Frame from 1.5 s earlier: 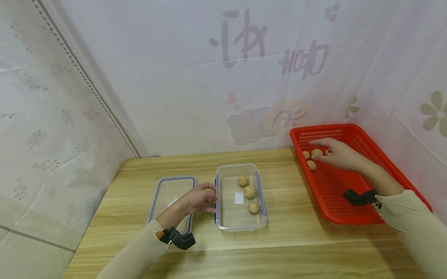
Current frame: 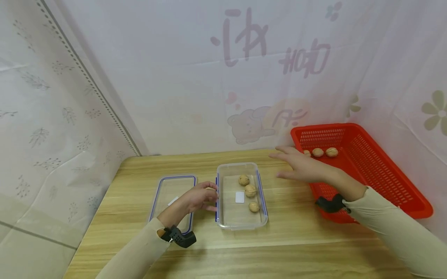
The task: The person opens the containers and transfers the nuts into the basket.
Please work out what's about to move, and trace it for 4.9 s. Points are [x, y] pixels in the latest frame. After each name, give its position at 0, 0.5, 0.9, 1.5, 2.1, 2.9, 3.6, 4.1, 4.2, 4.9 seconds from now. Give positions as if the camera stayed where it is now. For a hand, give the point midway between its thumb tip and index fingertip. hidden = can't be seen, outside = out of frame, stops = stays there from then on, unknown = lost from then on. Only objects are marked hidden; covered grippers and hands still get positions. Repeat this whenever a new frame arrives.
small walnut: [254, 207] [254, 207] [254, 207] [254, 207] [254, 207] [255, 207] [254, 207] [243, 204] [242, 202] [236, 189]
right hand: [268, 166] [254, 174] [242, 180] [238, 193] [242, 202] [248, 207] [249, 208] [238, 205] [236, 203] [230, 191]

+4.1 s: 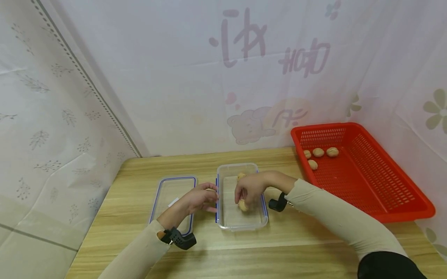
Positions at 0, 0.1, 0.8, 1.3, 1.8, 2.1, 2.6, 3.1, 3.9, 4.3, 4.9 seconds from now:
small walnut: [243, 205] [242, 203] [236, 190] [237, 182] [249, 171] [260, 165] [281, 156] [298, 150] [317, 150] [323, 151] [325, 157]
right hand: [238, 206] [236, 204] [229, 192] [231, 184] [244, 173] [255, 167] [275, 158] [294, 152] [313, 151] [319, 152] [321, 158]

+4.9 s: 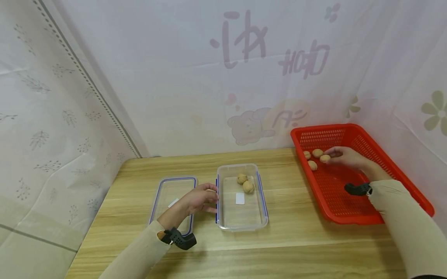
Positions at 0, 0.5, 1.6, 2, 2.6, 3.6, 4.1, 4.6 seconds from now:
right hand: [320, 159] [320, 163] [319, 164] [320, 163] [322, 155] [318, 149] [310, 150] [298, 150]

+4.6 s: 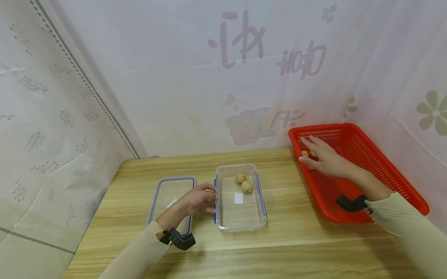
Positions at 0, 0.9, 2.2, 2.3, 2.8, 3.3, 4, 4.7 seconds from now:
large walnut: [247, 187] [247, 187] [247, 187] [247, 187] [243, 187] [239, 188] [235, 191] [232, 192]
right hand: [296, 150] [268, 156] [232, 180] [230, 183] [229, 185] [232, 189] [230, 192] [225, 194]

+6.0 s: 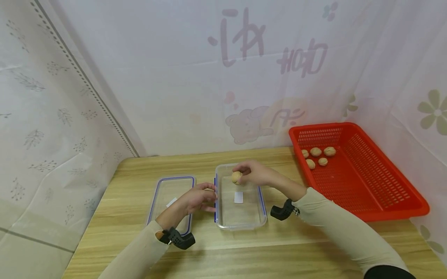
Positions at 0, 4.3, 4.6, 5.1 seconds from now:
large walnut: [237, 177] [335, 161] stops

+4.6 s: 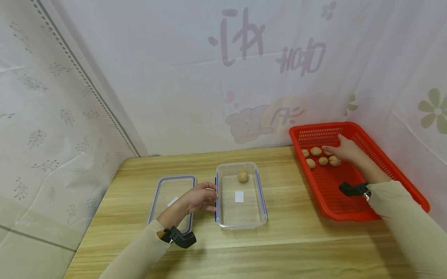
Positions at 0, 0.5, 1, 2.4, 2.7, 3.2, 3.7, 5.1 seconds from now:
darker walnut: [243, 177] [243, 177] [243, 177] [243, 177] [243, 177] [241, 177] [238, 177] [232, 181]
right hand: [330, 140] [313, 140] [296, 144] [239, 166] [234, 170] [233, 172] [230, 176] [224, 183]

